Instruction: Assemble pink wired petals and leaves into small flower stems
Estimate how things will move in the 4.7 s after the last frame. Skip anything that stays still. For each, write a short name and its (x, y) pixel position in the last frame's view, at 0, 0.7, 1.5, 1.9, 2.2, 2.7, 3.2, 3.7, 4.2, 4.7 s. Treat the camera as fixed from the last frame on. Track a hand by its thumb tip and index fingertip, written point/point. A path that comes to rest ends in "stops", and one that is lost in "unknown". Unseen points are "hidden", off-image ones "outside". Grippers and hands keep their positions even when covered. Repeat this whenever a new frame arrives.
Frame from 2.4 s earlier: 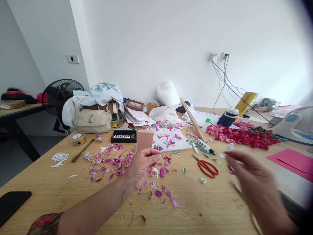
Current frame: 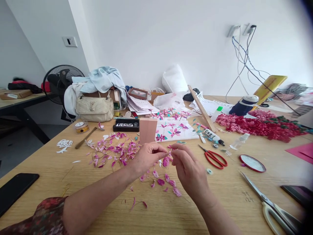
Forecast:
left hand: (169, 153)/(169, 155) (170, 155)/(172, 155) (167, 151)/(166, 151) (169, 153)/(168, 153) (166, 149)/(165, 149) (168, 152)/(167, 153) (167, 151)/(165, 151) (167, 149)/(165, 151) (168, 151)/(167, 153) (170, 154)/(171, 155)
right hand: (176, 155)/(170, 157) (174, 149)/(174, 153) (180, 150)/(176, 151) (178, 148)/(177, 151) (182, 150)/(179, 152) (181, 148)/(178, 151) (179, 149)/(177, 152) (181, 149)/(178, 146) (175, 153)/(169, 152) (174, 153)/(171, 156)

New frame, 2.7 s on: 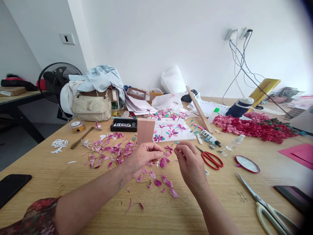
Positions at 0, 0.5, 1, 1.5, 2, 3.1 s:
right hand: (178, 149)/(175, 152) (176, 150)/(174, 153) (178, 150)/(176, 147) (172, 154)/(166, 153) (171, 154)/(169, 157) (170, 154)/(169, 159)

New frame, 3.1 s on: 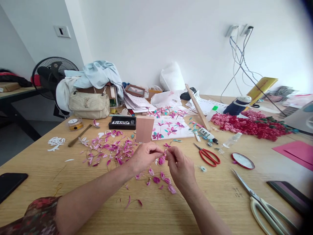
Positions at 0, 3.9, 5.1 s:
thin thread-wrapped wire stem: (165, 152) (144, 157) (147, 150)
left hand: (164, 154)/(166, 156) (146, 160)/(145, 163) (147, 150)/(143, 153)

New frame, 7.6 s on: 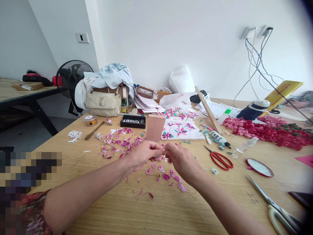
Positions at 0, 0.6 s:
left hand: (167, 152)/(163, 157) (166, 149)/(168, 151)

